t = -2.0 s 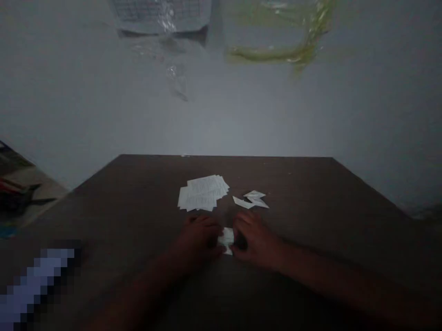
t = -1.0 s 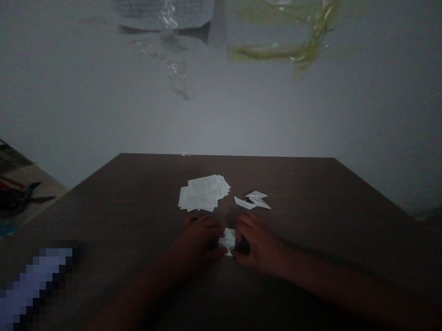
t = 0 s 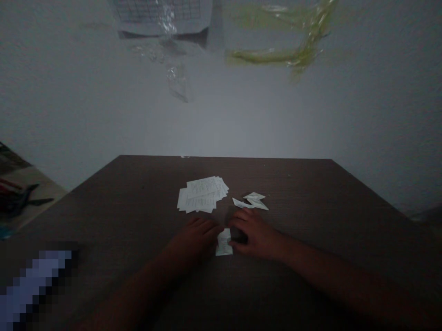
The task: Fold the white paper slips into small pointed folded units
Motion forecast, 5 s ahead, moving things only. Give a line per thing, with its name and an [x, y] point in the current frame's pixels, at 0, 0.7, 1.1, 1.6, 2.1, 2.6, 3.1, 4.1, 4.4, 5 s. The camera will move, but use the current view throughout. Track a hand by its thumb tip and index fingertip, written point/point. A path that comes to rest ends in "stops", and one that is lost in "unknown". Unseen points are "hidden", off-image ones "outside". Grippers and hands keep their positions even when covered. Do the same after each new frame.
white printed paper slip: [224, 242] [225, 244] [223, 236] [222, 235] [219, 232] stops
left hand: [211, 239]/[224, 233] [214, 246]/[230, 248] [216, 249]/[225, 240] [220, 246]/[225, 239] [215, 241]/[218, 232] [214, 241]/[218, 231] [215, 240]/[217, 230] stops
right hand: [230, 244]/[226, 230] [235, 244]/[224, 240] [234, 244]/[233, 249] [230, 240]/[230, 242] [231, 247]/[222, 238] [228, 259]/[221, 237] [227, 260]/[222, 236] [228, 259]/[221, 236] [227, 260]/[220, 236] [229, 255]/[221, 240]

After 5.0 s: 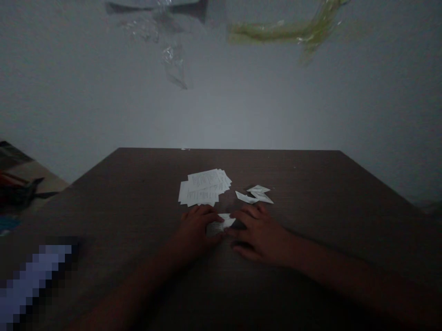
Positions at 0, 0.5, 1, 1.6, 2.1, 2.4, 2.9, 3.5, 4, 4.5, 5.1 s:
right hand: [232, 249]/[223, 234] [240, 230]/[239, 220] [238, 238]/[231, 235] [236, 239]/[228, 234] [234, 240]/[226, 236] [238, 245]/[229, 241] [239, 246]/[230, 242] [240, 248]/[230, 245] [240, 241]/[229, 242] [239, 247]/[231, 244] [241, 227]/[239, 228]

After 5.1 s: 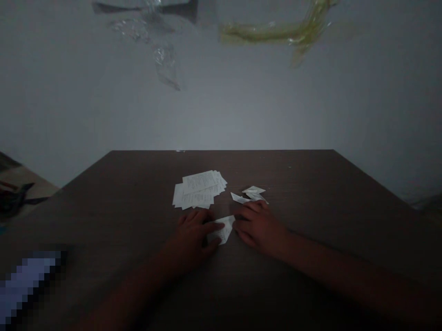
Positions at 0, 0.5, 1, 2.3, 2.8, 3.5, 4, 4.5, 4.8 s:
left hand: [213, 239]/[224, 228] [215, 240]/[225, 227] [215, 239]/[224, 226] [207, 241]/[222, 233] [206, 244]/[214, 248] [215, 234]/[214, 242] [214, 234]/[214, 241] [213, 235]/[213, 237] [207, 242]/[214, 244]
right hand: [238, 228]/[235, 229] [233, 238]/[233, 238] [237, 223]/[233, 220] [235, 238]/[224, 240] [235, 240]/[222, 241] [237, 250]/[223, 251] [234, 252]/[220, 251] stops

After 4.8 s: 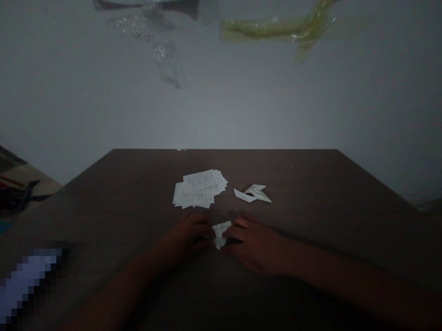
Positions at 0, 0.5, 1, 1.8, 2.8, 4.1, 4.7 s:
left hand: [207, 243]/[214, 244] [211, 242]/[213, 245] [214, 241]/[217, 244] [213, 240]/[217, 243] [212, 238]/[215, 237] [206, 237]/[210, 237] [205, 236]/[210, 236]
right hand: [234, 255]/[221, 254] [233, 256]/[221, 255] [234, 251]/[220, 250] [237, 250]/[222, 247] [236, 252]/[220, 250] [235, 250]/[219, 244] [236, 253]/[220, 252]

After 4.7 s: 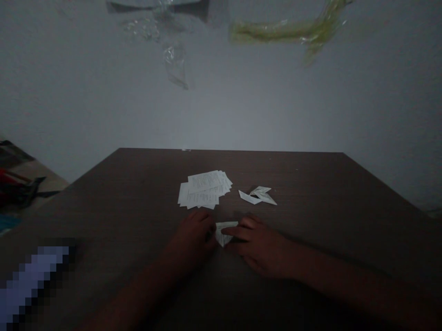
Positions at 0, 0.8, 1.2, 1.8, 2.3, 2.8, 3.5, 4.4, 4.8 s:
white printed paper slip: [222, 232] [222, 231] [222, 231] [224, 229] [220, 241] [226, 244] [226, 239] stops
left hand: [209, 235]/[214, 235] [201, 223]/[203, 221] [208, 234]/[211, 227] [216, 238]/[221, 240] [207, 237]/[222, 237] [215, 253]/[228, 244] [205, 248]/[221, 244] [209, 244]/[216, 248] [214, 246]/[218, 247]
right hand: [240, 253]/[224, 251] [241, 252]/[223, 250] [240, 252]/[221, 250] [238, 251]/[222, 243] [240, 245]/[228, 243] [234, 252]/[233, 246] [233, 244]/[237, 244] [234, 248]/[230, 245] [234, 248]/[229, 247]

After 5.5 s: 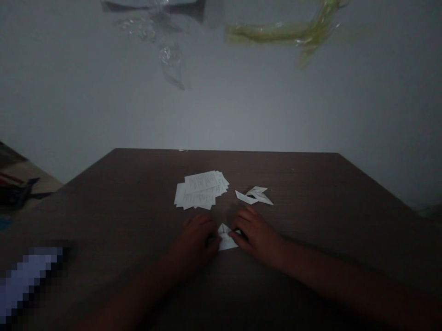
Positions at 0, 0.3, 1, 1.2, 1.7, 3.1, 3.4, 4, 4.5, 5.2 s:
white printed paper slip: [225, 239] [224, 238] [219, 232] [218, 233] [218, 231] [219, 239] [218, 245] [227, 230] [223, 241] [226, 243]
left hand: [212, 237]/[216, 240] [213, 236]/[216, 238] [211, 232]/[213, 232] [206, 233]/[210, 232] [207, 232]/[212, 229] [209, 238]/[222, 225] [209, 246]/[222, 235] [206, 236]/[222, 228] [214, 251]/[226, 238] [211, 246]/[222, 242]
right hand: [229, 233]/[232, 235] [227, 237]/[228, 237] [228, 246]/[221, 239] [229, 247]/[222, 240] [230, 246]/[220, 234] [235, 235]/[230, 230] [229, 243]/[228, 235] [233, 245]/[229, 243] [230, 256]/[220, 242] [229, 258]/[225, 244]

